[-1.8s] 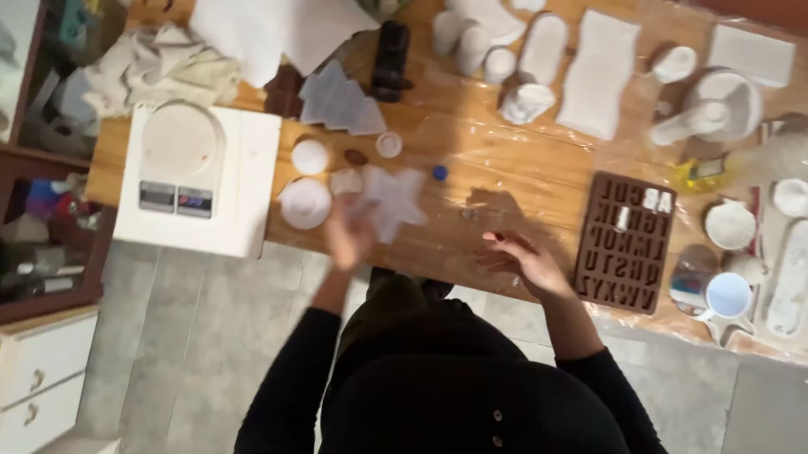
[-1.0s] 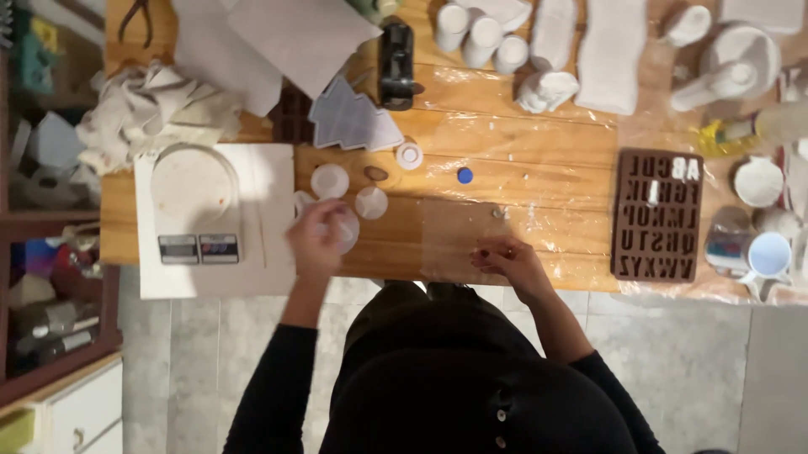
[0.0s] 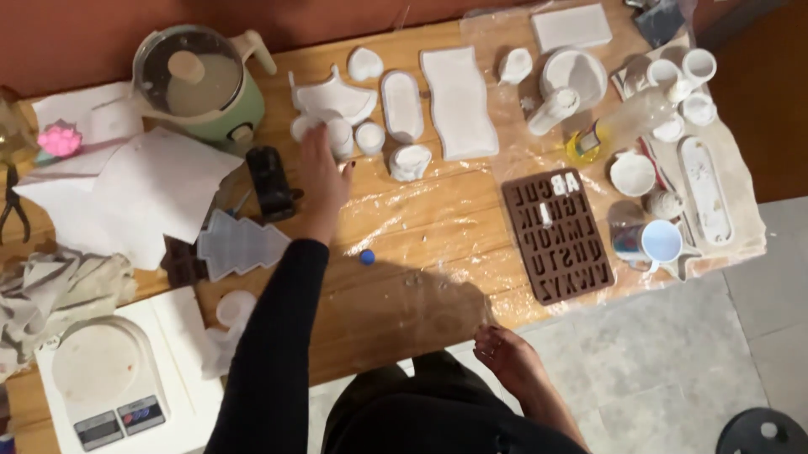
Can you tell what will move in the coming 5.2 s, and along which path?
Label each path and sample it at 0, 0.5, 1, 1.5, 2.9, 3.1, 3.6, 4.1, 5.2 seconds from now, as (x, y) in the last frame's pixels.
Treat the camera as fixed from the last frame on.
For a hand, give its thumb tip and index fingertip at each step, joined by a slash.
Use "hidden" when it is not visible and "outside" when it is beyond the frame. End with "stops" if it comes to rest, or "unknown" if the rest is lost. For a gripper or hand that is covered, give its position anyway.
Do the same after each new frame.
cylindrical silicone mold with white plaster cast: (340, 137) (337, 164) (383, 288) (410, 314) (407, 313) (405, 313) (405, 319) stops
left hand: (352, 159)/(329, 126) (347, 175)/(332, 129) (391, 301)/(375, 258) (412, 336)/(401, 293) (385, 320)/(382, 330) (388, 320)/(386, 331) (390, 340)/(393, 342) (392, 321)/(385, 329) (389, 319)/(387, 321)
right hand: (500, 333)/(488, 330) (494, 319)/(479, 321) (471, 316)/(461, 314) (433, 324)/(430, 318) (427, 315)/(426, 318) (422, 316)/(421, 318) (418, 311)/(422, 313) (419, 329)/(422, 336) (426, 323)/(429, 320)

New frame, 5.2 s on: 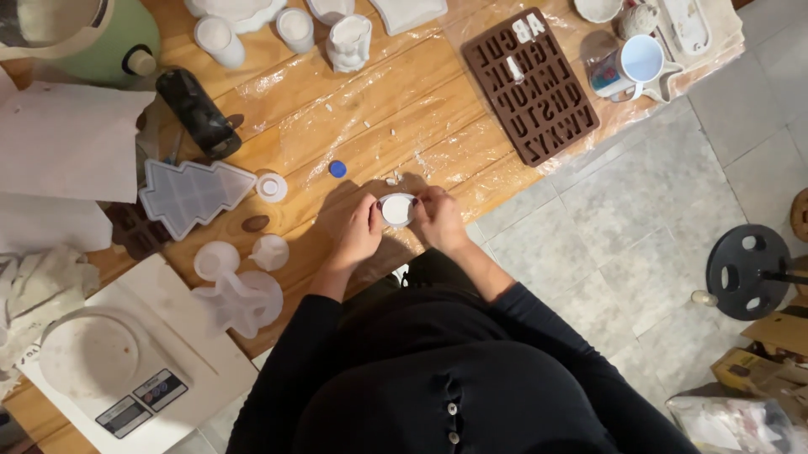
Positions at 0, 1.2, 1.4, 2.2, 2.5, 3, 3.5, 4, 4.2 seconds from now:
cylindrical silicone mold with white plaster cast: (396, 211) (399, 211) (399, 210) (409, 198) (416, 193) (427, 187) (532, 206) (446, 127) (454, 126)
left hand: (378, 206)/(377, 208) (378, 206)/(379, 211) (377, 208)/(377, 209) (381, 193)/(387, 188) (384, 177)/(395, 173) (393, 161)/(401, 164) (501, 176)/(498, 183) (416, 123)/(423, 124) (419, 139)/(419, 129)
right hand: (417, 201)/(420, 198) (416, 203)/(417, 202) (417, 202)/(417, 199) (435, 188)/(433, 187) (446, 178)/(444, 179) (459, 167)/(457, 166) (572, 163)/(574, 157) (477, 115)/(474, 113) (478, 112)/(471, 110)

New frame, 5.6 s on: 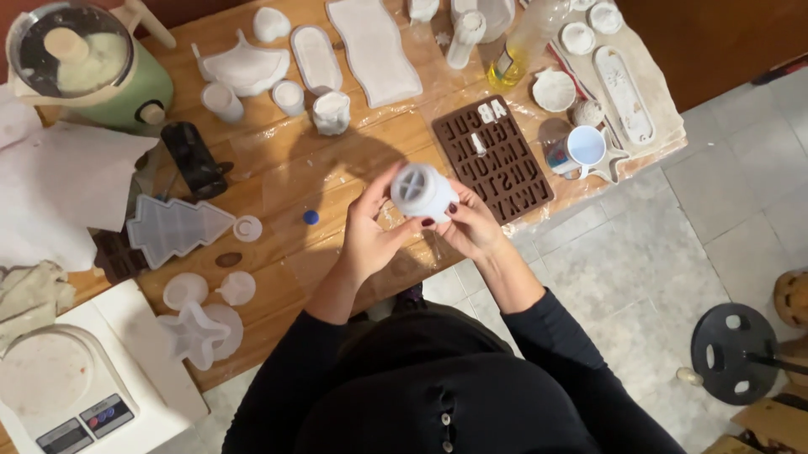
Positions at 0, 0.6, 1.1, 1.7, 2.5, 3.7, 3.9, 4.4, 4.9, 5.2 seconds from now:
cylindrical silicone mold with white plaster cast: (424, 194) (408, 217) (405, 224) (407, 220) (417, 207) (474, 230) (477, 230) (442, 191) (436, 205) (437, 207)
left hand: (424, 217)/(399, 158) (410, 228)/(397, 199) (396, 229)/(392, 209) (395, 229)/(394, 207) (400, 211)/(396, 190) (467, 277)/(450, 216) (467, 278)/(452, 218) (418, 213)/(405, 187) (413, 217)/(399, 204) (416, 222)/(402, 213)
right hand: (452, 208)/(429, 182) (423, 220)/(419, 204) (422, 224)/(418, 211) (420, 223)/(420, 207) (420, 234)/(428, 194) (474, 238)/(508, 205) (479, 239)/(515, 208) (441, 218)/(441, 172) (447, 230)/(427, 179) (450, 230)/(426, 185)

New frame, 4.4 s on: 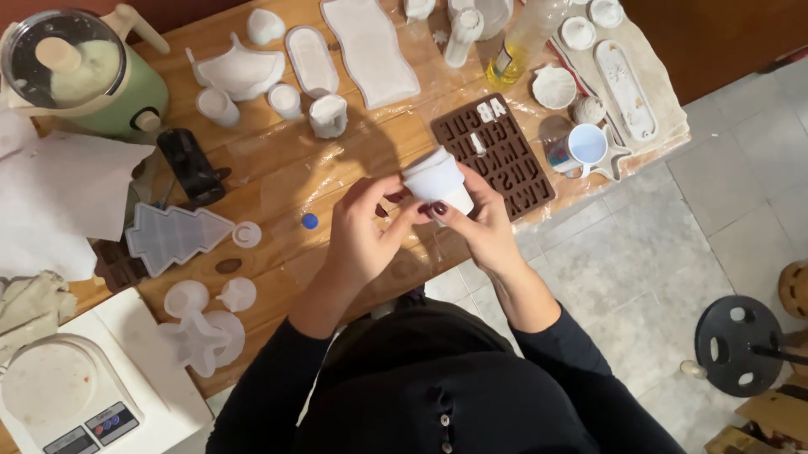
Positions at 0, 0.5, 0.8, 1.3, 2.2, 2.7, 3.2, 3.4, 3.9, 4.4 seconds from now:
cylindrical silicone mold with white plaster cast: (438, 184) (432, 198) (433, 200) (435, 202) (419, 202) (413, 201) (416, 201) (416, 201) (418, 199) (429, 203)
left hand: (414, 207)/(401, 180) (409, 210)/(395, 198) (412, 215)/(397, 206) (412, 215)/(407, 206) (395, 206)/(397, 179) (393, 200)/(399, 186) (388, 179)/(391, 173) (388, 175)/(389, 172) (396, 176)/(397, 169) (416, 208)/(426, 179)
right hand: (437, 211)/(437, 166) (443, 222)/(424, 173) (446, 223)/(423, 179) (450, 224)/(425, 185) (426, 224)/(417, 196) (421, 211)/(412, 194) (424, 217)/(416, 198) (427, 218)/(418, 199) (427, 218)/(417, 193) (433, 225)/(417, 206)

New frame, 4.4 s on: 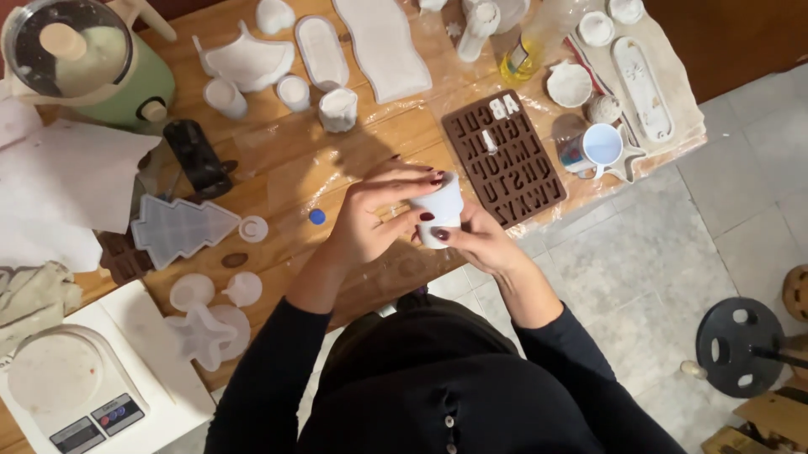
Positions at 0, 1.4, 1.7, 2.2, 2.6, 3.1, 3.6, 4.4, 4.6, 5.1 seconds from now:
cylindrical silicone mold with white plaster cast: (437, 209) (445, 217) (447, 225) (444, 234) (441, 209) (431, 208) (429, 214) (441, 197) (439, 202) (457, 206)
left hand: (424, 215)/(436, 186) (422, 232)/(412, 216) (419, 239)/(413, 231) (409, 251)/(411, 235) (433, 222)/(424, 205) (415, 208)/(402, 207) (407, 200)/(399, 195) (432, 203)/(432, 203) (429, 198)/(423, 192) (431, 211)/(432, 184)
right hand: (441, 231)/(424, 210) (445, 262)/(425, 228) (451, 272)/(427, 234) (448, 286)/(418, 239) (421, 242)/(429, 176) (417, 236)/(435, 181) (418, 251)/(432, 181) (415, 238)/(419, 207) (423, 250)/(418, 228) (465, 253)/(424, 224)

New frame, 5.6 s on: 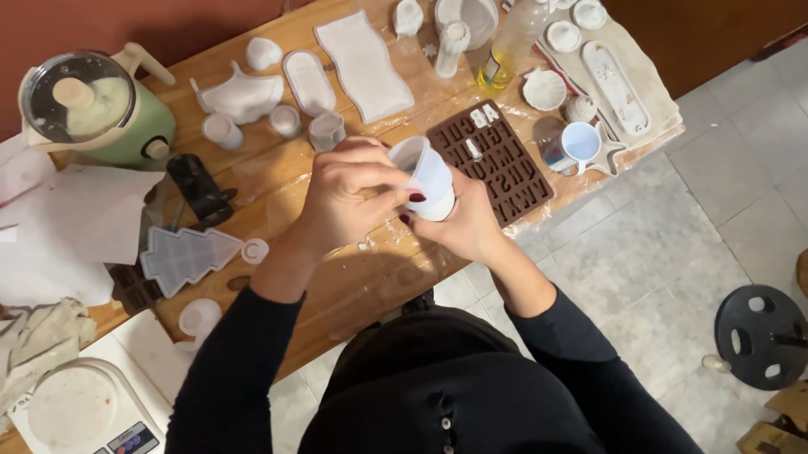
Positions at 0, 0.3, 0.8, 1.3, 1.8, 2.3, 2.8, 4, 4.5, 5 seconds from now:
cylindrical silicone mold with white plaster cast: (424, 179) (415, 206) (433, 212) (415, 210) (432, 210) (410, 184) (416, 198) (413, 212) (401, 203) (410, 199)
left hand: (411, 192)/(413, 184) (405, 197)/(401, 190) (405, 225)/(398, 211) (398, 217)/(386, 207) (412, 237)/(412, 153) (402, 204)/(385, 165) (387, 189)/(386, 164) (397, 235)/(395, 201) (385, 215)/(399, 195) (398, 229)/(398, 194)
right hand: (410, 216)/(417, 180) (411, 253)/(409, 226) (461, 255)/(406, 245) (411, 258)/(408, 221) (451, 255)/(405, 235) (399, 224)/(409, 182) (418, 245)/(397, 222) (426, 263)/(398, 234) (403, 261)/(397, 217) (422, 264)/(413, 204)

